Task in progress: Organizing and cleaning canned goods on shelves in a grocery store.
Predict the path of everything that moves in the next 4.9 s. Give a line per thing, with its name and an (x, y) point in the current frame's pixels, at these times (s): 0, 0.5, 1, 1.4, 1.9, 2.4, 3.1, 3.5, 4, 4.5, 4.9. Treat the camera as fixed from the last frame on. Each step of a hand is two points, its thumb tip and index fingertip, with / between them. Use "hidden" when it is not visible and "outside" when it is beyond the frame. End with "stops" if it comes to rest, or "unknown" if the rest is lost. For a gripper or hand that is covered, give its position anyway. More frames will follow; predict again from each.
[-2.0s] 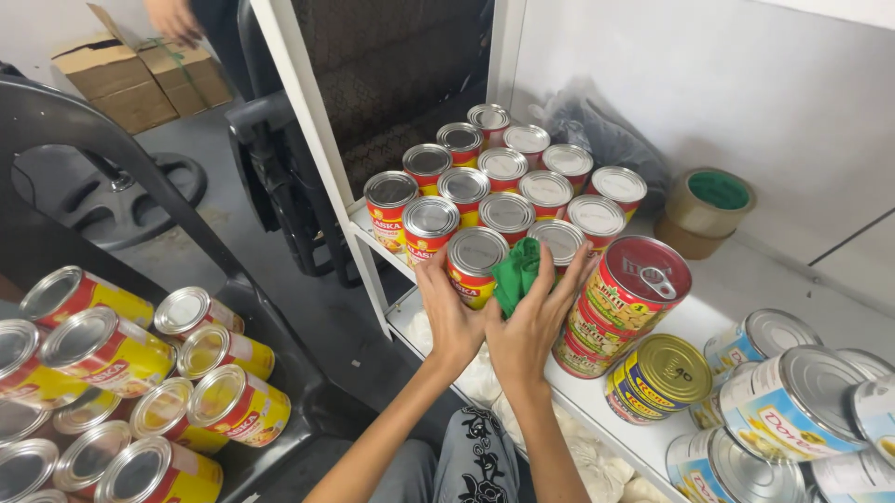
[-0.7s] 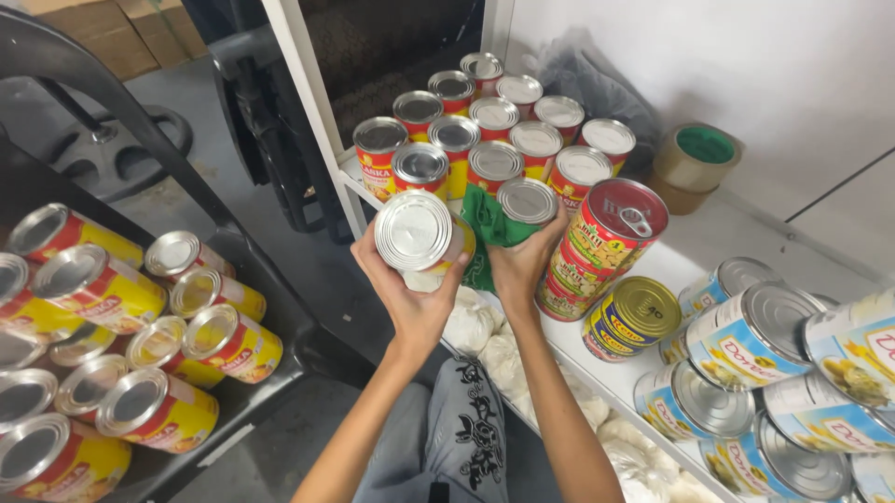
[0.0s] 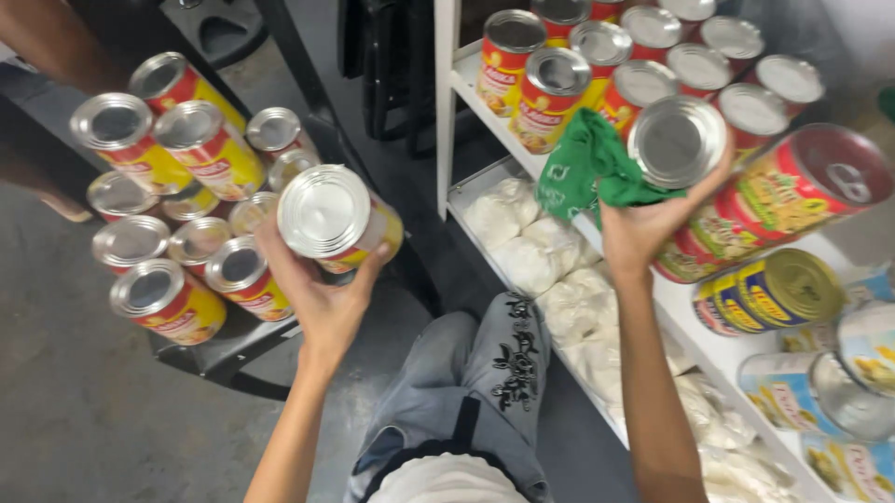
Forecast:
green patterned cloth: (587, 170) (306, 192) (286, 154) (278, 148) (284, 133) (277, 131) (281, 130) (321, 141) (462, 214) (482, 114) (498, 101)
red and yellow Alaska can: (340, 219) (145, 223) (145, 226) (145, 223) (143, 219) (142, 221) (126, 222) stops
red and yellow Alaska can: (674, 148) (290, 125) (218, 99) (202, 96) (210, 105) (201, 105) (191, 109) (211, 103) stops
red and yellow Alaska can: (550, 98) (550, 98) (550, 98) (550, 98) (550, 98) (550, 98) (550, 98) (550, 98) (550, 98) (550, 98) (534, 111)
red and yellow Alaska can: (636, 92) (636, 92) (636, 92) (636, 92) (636, 92) (636, 92) (636, 92) (636, 92) (636, 92) (636, 92) (611, 124)
left hand: (384, 248)/(287, 201) (202, 243)/(86, 214) (198, 246)/(83, 210) (192, 244)/(82, 205) (191, 242)/(77, 198) (188, 242)/(82, 201) (185, 238)/(55, 206) (171, 240)/(18, 228) (488, 249)/(423, 156) (525, 143)/(467, 84) (560, 140)/(484, 73)
right hand: (592, 169)/(715, 133) (312, 184)/(314, 96) (272, 139)/(234, 75) (264, 132)/(211, 70) (275, 121)/(232, 65) (270, 114)/(210, 62) (280, 113)/(236, 64) (337, 107)/(333, 110) (472, 208)/(474, 180) (595, 176)/(653, 136) (557, 149)/(649, 127)

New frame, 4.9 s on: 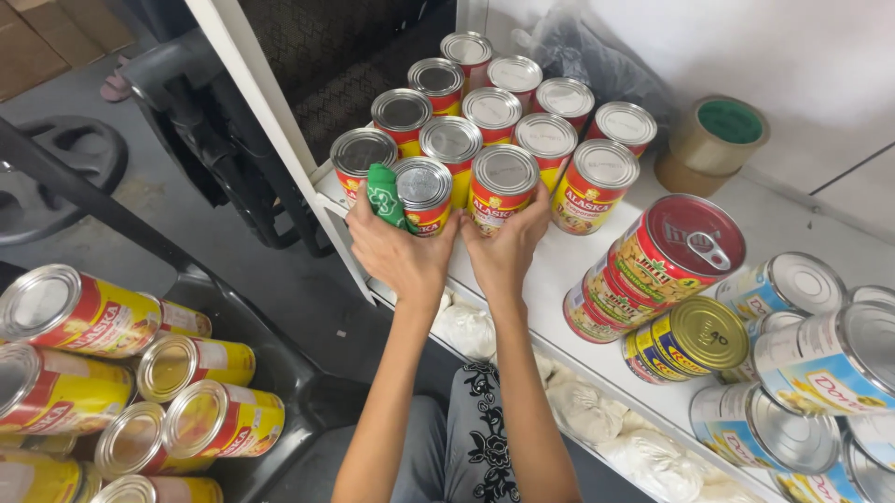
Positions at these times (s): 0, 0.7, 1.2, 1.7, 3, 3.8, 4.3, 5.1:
green patterned cloth: (386, 197) (248, 326) (29, 474) (38, 475) outside (476, 376) (482, 358) (368, 410)
red and yellow Alaska can: (424, 197) (309, 302) (95, 432) (93, 423) (90, 443) stops
red and yellow Alaska can: (501, 187) (446, 209) (147, 328) (131, 334) (123, 360) stops
red and yellow Alaska can: (361, 162) (361, 162) (361, 162) (361, 162) (361, 162) (356, 174) (334, 252) outside
left hand: (460, 211)/(362, 179) (369, 315)/(225, 299) (155, 398)/outside (156, 391)/outside outside (400, 198)/(305, 161) (394, 279)/(286, 220) outside
right hand: (461, 217)/(537, 176) (409, 254)/(477, 193) (156, 382)/(142, 293) (148, 380)/(127, 294) (202, 374)/(189, 293) (468, 407)/(482, 338) (443, 402)/(477, 325) (350, 457)/(352, 394)

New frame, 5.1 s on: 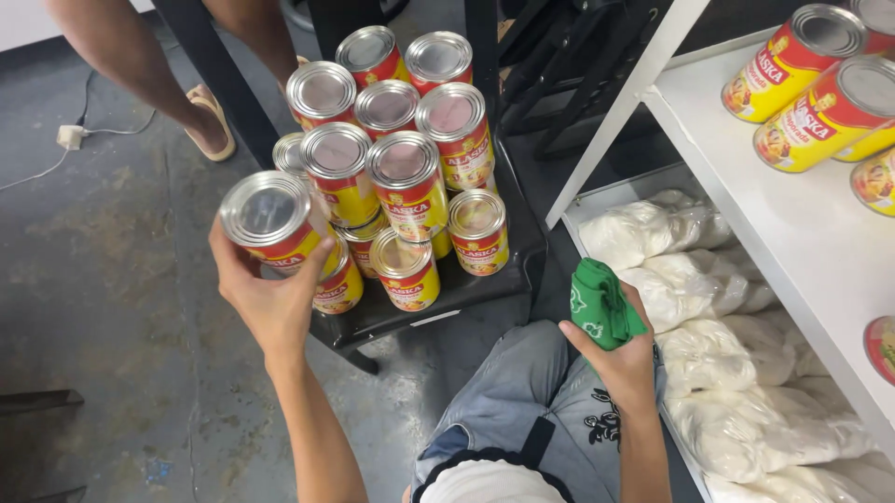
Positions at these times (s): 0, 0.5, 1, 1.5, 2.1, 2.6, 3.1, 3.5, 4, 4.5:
green patterned cloth: (604, 303) (614, 317) (620, 326) (622, 328) (704, 370) (739, 404) (721, 410) (795, 455) outside outside
red and yellow Alaska can: (277, 224) (284, 220) (283, 220) (287, 220) (452, 209) hidden hidden hidden hidden hidden
red and yellow Alaska can: (825, 115) (825, 115) (825, 115) (825, 115) (825, 115) (825, 115) (863, 185) outside outside outside
stack of red Jolly cans: (881, 349) (881, 349) (881, 349) (881, 349) (881, 349) (881, 349) (881, 349) (881, 349) outside outside
left hand: (333, 243)/(239, 202) (334, 237)/(248, 198) (333, 239)/(244, 198) (334, 249)/(241, 200) (669, 264)/(625, 185) (844, 194)/(852, 108) (858, 216)/(868, 142) (891, 279)/outside outside outside
right hand: (564, 329)/(595, 284) (573, 337)/(602, 298) (579, 343)/(609, 307) (583, 346)/(612, 310) (657, 376)/(698, 341) (697, 410)/(733, 372) (687, 419)/(718, 382) (740, 443)/(794, 418) outside outside

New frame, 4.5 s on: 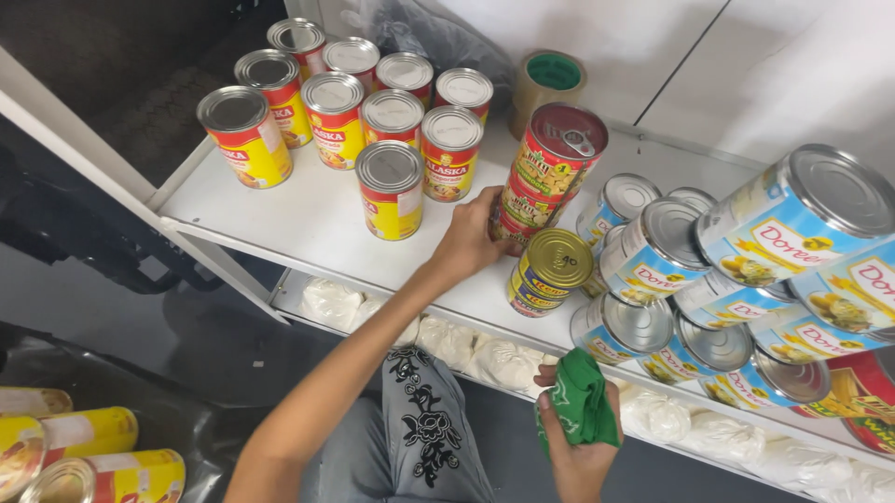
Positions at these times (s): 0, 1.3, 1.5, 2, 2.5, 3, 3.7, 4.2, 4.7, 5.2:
green patterned cloth: (579, 400) (584, 417) (582, 418) (550, 407) (547, 399) (542, 394) (581, 414) (586, 410) (579, 406) (573, 407)
red and yellow Alaska can: (390, 190) (390, 190) (390, 190) (417, 193) (523, 258) (501, 294) stops
red and yellow Alaska can: (245, 137) (245, 137) (245, 137) (245, 137) (245, 137) (259, 133) (579, 200) (584, 216) (583, 219) (583, 205)
stack of red Jolly cans: (543, 179) (578, 140) stops
stack of blue and yellow tins: (548, 272) (567, 245) (556, 244) (556, 244) (556, 244) (556, 244) hidden hidden hidden hidden
left hand: (515, 253)/(510, 193) (553, 280)/(540, 213) (504, 251)/(478, 198) (451, 218)/(399, 161) (541, 301)/(505, 216) (300, 137)/(215, 98) (600, 257)/(573, 136) (601, 277)/(576, 158) (594, 282)/(571, 151) (593, 266)/(561, 147)
right hand: (539, 403)/(568, 369) (543, 419)/(574, 390) (541, 421)/(570, 395) (512, 413)/(541, 378) (511, 406)/(542, 370) (505, 402)/(535, 366) (541, 414)/(573, 381) (548, 411)/(581, 377) (541, 407)/(573, 376) (537, 407)/(568, 375)

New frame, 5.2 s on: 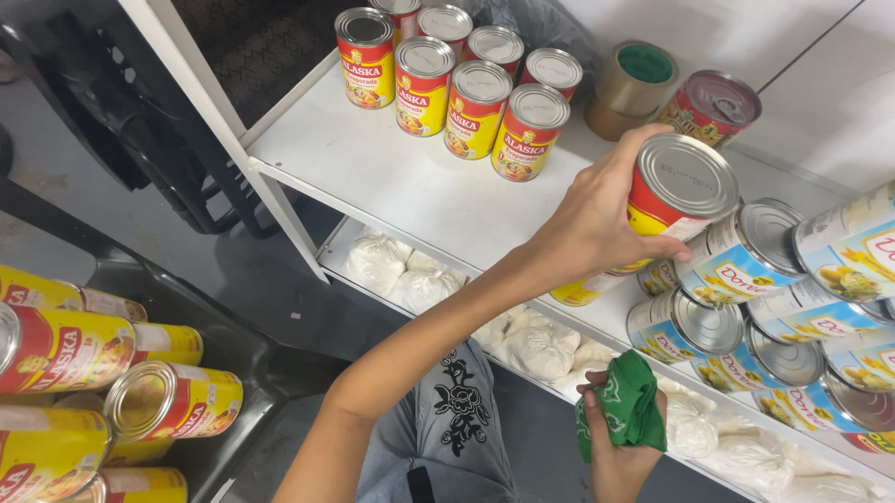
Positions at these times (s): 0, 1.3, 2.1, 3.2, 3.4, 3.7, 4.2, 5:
green patterned cloth: (624, 404) (626, 399) (618, 407) (567, 114) (559, 127) (533, 166) (91, 291) (118, 300)
red and yellow Alaska can: (674, 198) (686, 195) (655, 207) stops
red and yellow Alaska can: (475, 109) (475, 109) (475, 109) (482, 107) (470, 119) (333, 238) outside outside
red and yellow Alaska can: (529, 131) (529, 131) (529, 131) (527, 137) (512, 150) (464, 155) (28, 365) (55, 371)
left hand: (680, 259)/(671, 132) (697, 255)/(676, 133) (567, 95)/(552, 64) (507, 137)/(466, 85) (491, 154)/(456, 85) (400, 265)/(316, 189) outside/(154, 489) outside
right hand: (586, 399)/(621, 372) (586, 395)/(622, 370) (577, 401)/(614, 373) (522, 136)/(592, 108) (508, 147)/(580, 113) (458, 184)/(527, 145) (79, 378)/(53, 265) (106, 383)/(81, 284)

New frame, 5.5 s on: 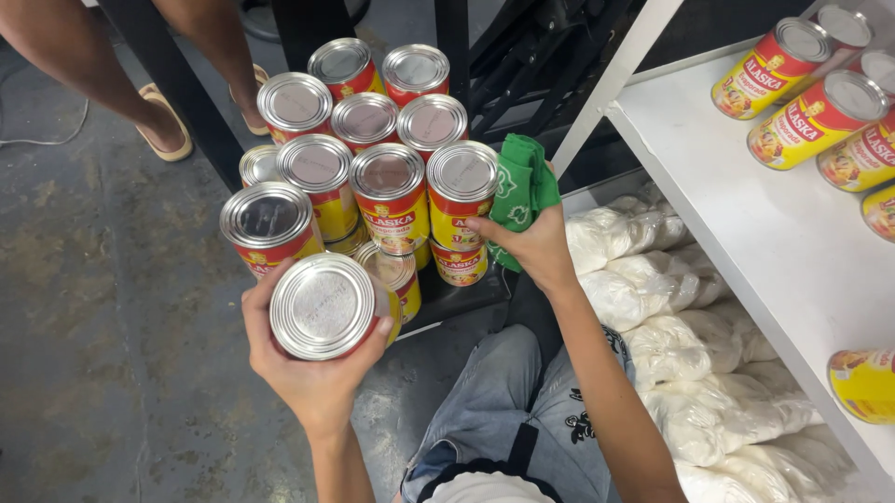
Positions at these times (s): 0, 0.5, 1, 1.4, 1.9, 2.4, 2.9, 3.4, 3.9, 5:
green patterned cloth: (522, 190) (597, 265) (632, 443) (807, 410) (672, 452) (634, 427) (627, 428) (645, 451) (657, 449) hidden
red and yellow Alaska can: (331, 307) (356, 429) (636, 425) outside outside outside stops
red and yellow Alaska can: (769, 68) (769, 68) (769, 68) (769, 68) (769, 68) (759, 88) (796, 83) (835, 339) (819, 340) (819, 340)
red and yellow Alaska can: (815, 120) (815, 120) (815, 120) (815, 120) (815, 120) (815, 120) (815, 120) (815, 120) (789, 150) outside
left hand: (386, 320)/(289, 264) (393, 462)/(357, 389) (614, 488)/(596, 382) (840, 394)/(867, 293) outside (764, 120)/(779, 56) (810, 125)/(826, 41) (822, 369)/(875, 304) (778, 188)/(774, 120) (804, 125)/(824, 47)
right hand: (470, 224)/(508, 156) (561, 268)/(586, 225) (534, 460)/(574, 371) (726, 371)/(842, 354) (653, 438)/(677, 417) (627, 425)/(645, 405) (615, 427)/(625, 406) (615, 445)/(647, 422) (634, 438)/(663, 419) unknown

